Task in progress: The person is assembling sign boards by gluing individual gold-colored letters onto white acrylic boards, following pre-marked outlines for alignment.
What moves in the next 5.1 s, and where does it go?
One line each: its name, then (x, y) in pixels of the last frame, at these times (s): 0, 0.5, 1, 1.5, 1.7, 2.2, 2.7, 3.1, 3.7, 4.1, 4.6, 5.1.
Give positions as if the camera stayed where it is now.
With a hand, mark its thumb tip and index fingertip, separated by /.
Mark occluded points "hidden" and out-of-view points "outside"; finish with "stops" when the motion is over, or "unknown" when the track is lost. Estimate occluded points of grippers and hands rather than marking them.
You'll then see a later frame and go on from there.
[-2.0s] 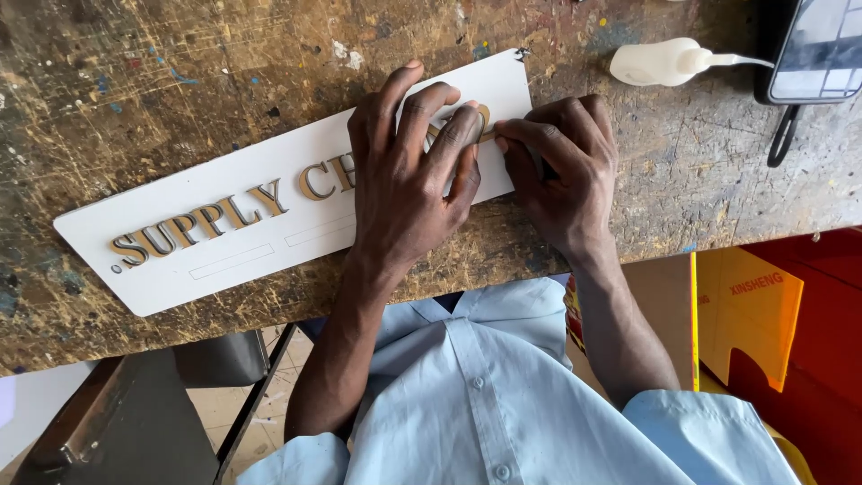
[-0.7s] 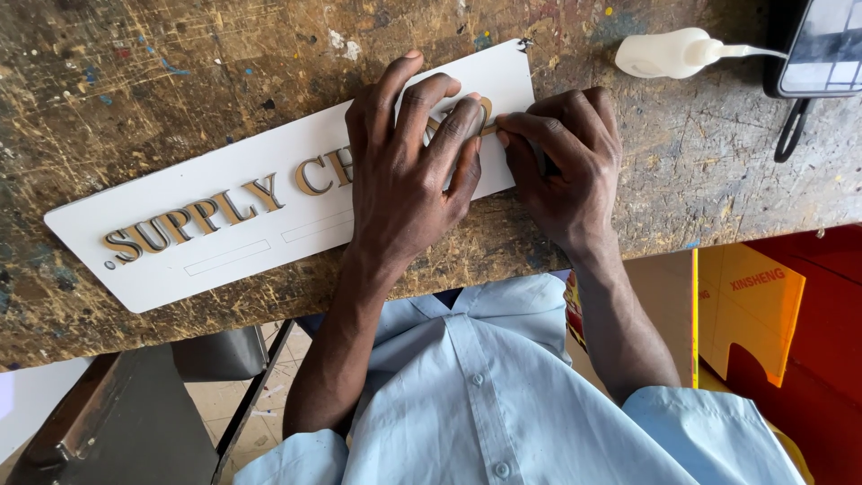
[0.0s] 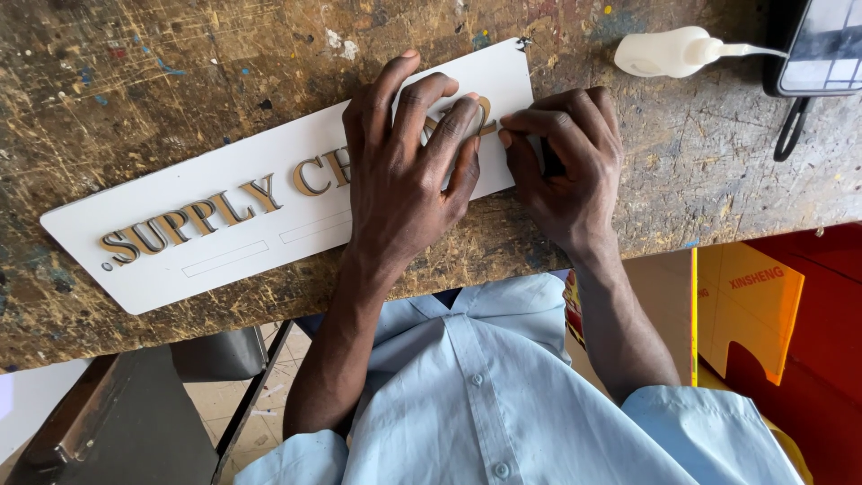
white SUPPLY CHAIN 2 sign board: (306, 182) (307, 176) (322, 166) (334, 161) (330, 161) (320, 167) (320, 167) (318, 166) (317, 168) (316, 168) (314, 172) (308, 173)
right hand: (507, 125)/(508, 125) (504, 124)/(505, 119) (526, 120)/(527, 126) (515, 124)/(513, 116) (510, 126)/(511, 117) (507, 124)/(506, 117) (507, 125)/(505, 118) (507, 124)/(504, 119) (506, 123)/(505, 120) (507, 122)/(505, 118) (505, 124)/(495, 102) (494, 116)/(486, 94)

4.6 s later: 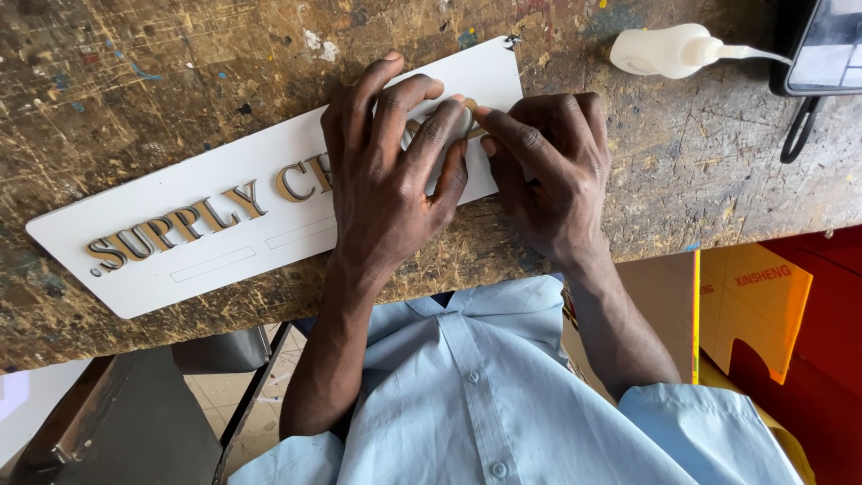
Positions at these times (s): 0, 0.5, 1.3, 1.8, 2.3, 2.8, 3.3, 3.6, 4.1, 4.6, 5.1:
white SUPPLY CHAIN 2 sign board: (292, 182) (288, 183) (280, 192) stops
left hand: (453, 131)/(457, 105) (450, 134)/(454, 103) (443, 133)/(445, 112) (461, 126)/(455, 110) (461, 132)/(448, 125) (456, 133)/(439, 133) (461, 136)/(442, 132) (459, 138)/(447, 126) (444, 140)/(440, 103) stops
right hand: (492, 130)/(480, 107) (480, 121)/(470, 99) (486, 121)/(470, 112) (485, 120)/(473, 115) (487, 120)/(477, 115) (484, 120)/(472, 113) (486, 126)/(475, 107) (478, 120)/(469, 112) (481, 121)/(468, 117) stops

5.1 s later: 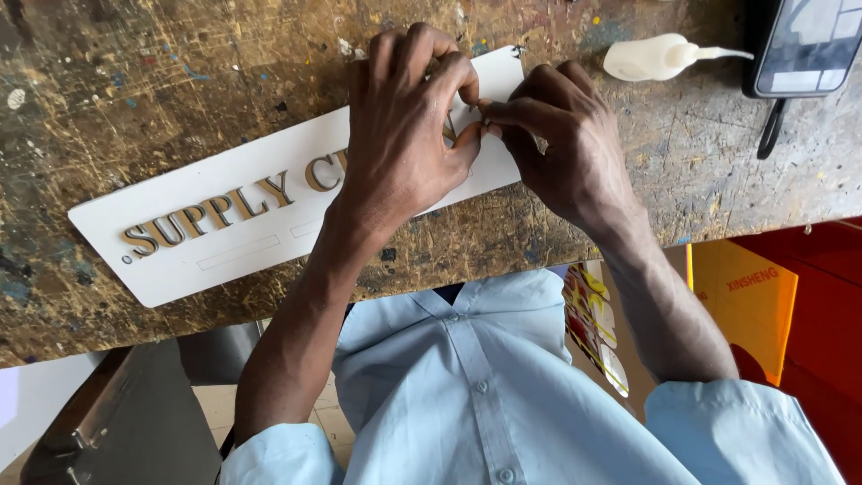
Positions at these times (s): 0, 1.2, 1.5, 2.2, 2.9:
left hand: (476, 129)/(460, 101) (453, 208)/(434, 99) (444, 214)/(435, 105) (444, 218)/(440, 125) (516, 178)/(520, 87)
right hand: (491, 117)/(481, 113) (528, 115)/(534, 80) (557, 99)/(554, 80) (556, 110)/(548, 59) (637, 78)/(758, 33)

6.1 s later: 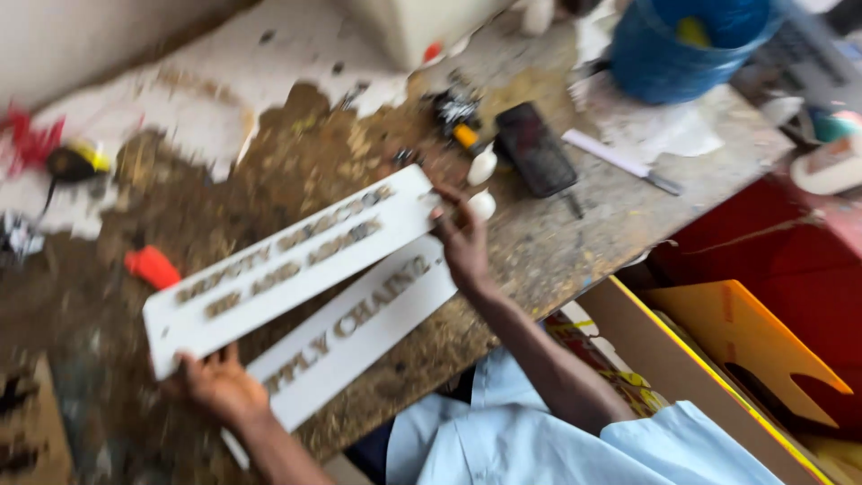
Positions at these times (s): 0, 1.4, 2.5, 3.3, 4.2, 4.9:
white SUPPLY CHAIN 2 sign board: (350, 327) (350, 327) (350, 327) (355, 347) (376, 360) (376, 360)
white DEPUTY DIRECTOR HR AND ADMIN sign board: (296, 267) (288, 301) (303, 302) (271, 318) (301, 293) (286, 313)
left hand: (181, 350)/(164, 343) (296, 340)/(269, 333) (375, 309)/(361, 295) (341, 302)/(325, 292) (361, 304)/(391, 294) (354, 298)/(328, 271)
right hand: (434, 209)/(436, 191) (414, 230)/(411, 198) (417, 280)/(420, 241) (406, 368)/(356, 314) (418, 229)/(414, 206) (406, 243)/(396, 230)

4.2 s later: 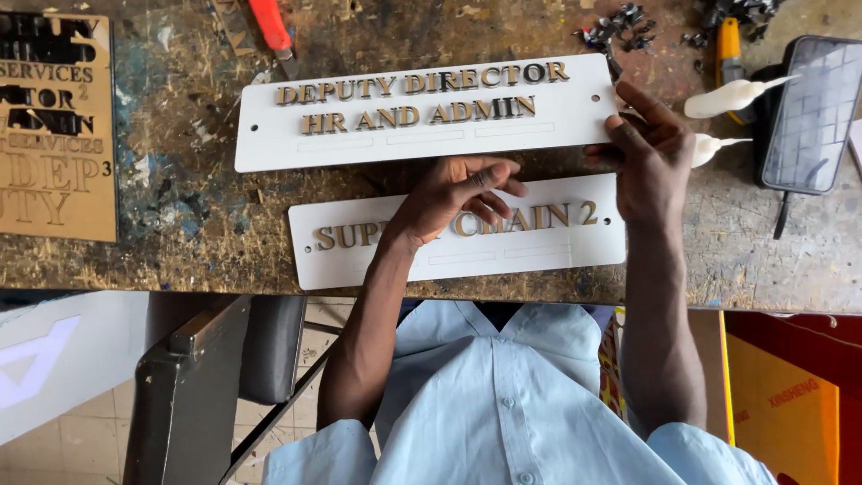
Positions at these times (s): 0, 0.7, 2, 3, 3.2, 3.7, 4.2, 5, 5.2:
white DEPUTY DIRECTOR HR AND ADMIN sign board: (426, 112) (402, 127) stops
left hand: (501, 172)/(522, 177) (482, 156)/(476, 106) (476, 148)/(485, 122) (482, 150)/(486, 127) (482, 150)/(486, 127) (480, 149)/(484, 125) (476, 150)/(485, 124) (478, 150)/(484, 127) (477, 150)/(482, 131)
right hand: (607, 121)/(618, 88) (573, 128)/(572, 104) (502, 128)/(492, 118) (512, 133)/(504, 133) (516, 146)/(510, 140) (514, 130)/(494, 122) stops

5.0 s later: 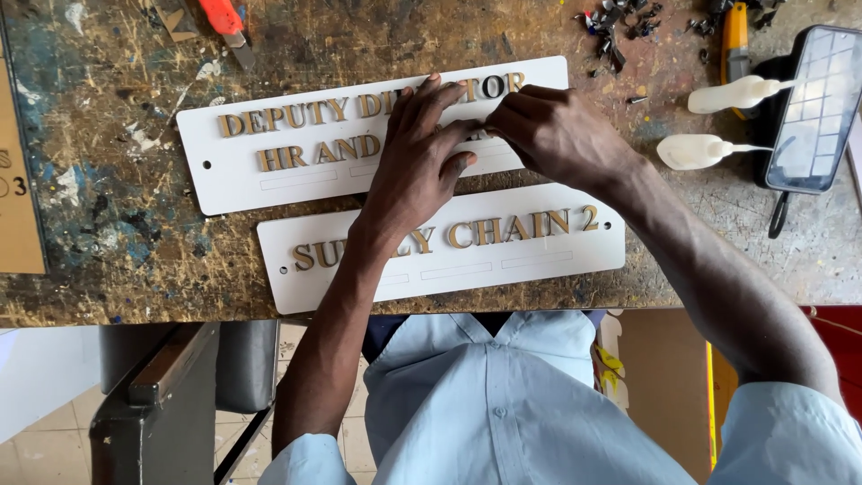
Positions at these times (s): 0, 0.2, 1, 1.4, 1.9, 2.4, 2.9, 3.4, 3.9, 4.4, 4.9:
white DEPUTY DIRECTOR HR AND ADMIN sign board: (377, 135) (378, 136) (378, 135) (378, 135) (376, 134) (377, 134) (378, 137) (377, 138) (383, 138) (395, 138) (395, 138)
left hand: (472, 156)/(478, 132) (471, 156)/(476, 136) (470, 155)/(480, 128) (472, 156)/(478, 132) (471, 157)/(481, 130) (472, 152)/(480, 131) (473, 155)/(476, 132) (475, 154)/(478, 130) (483, 123)/(478, 113) (479, 137)/(476, 138) (508, 172)/(506, 139)
right hand: (507, 129)/(484, 119) (504, 133)/(488, 121) (502, 127)/(490, 125) (498, 129)/(488, 117) (498, 126)/(494, 122) (504, 124)/(500, 130) (499, 136)/(483, 123) (495, 119)/(498, 120) (514, 107)/(494, 110) (520, 112)/(509, 112) (517, 174)/(505, 165)

